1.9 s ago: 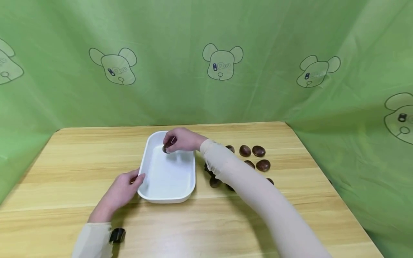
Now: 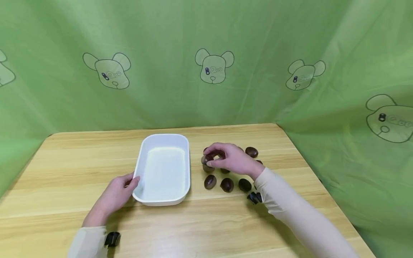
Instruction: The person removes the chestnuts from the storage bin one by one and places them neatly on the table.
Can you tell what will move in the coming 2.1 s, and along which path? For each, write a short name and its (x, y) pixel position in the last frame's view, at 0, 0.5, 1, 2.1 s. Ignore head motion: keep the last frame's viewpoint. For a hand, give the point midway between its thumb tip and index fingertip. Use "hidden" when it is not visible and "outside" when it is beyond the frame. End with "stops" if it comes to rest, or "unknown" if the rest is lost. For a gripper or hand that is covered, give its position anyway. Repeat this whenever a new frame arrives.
brown chestnut: (207, 159) (214, 184) (213, 201) (210, 207)
right hand: (216, 159) (222, 185) (220, 200) (216, 202)

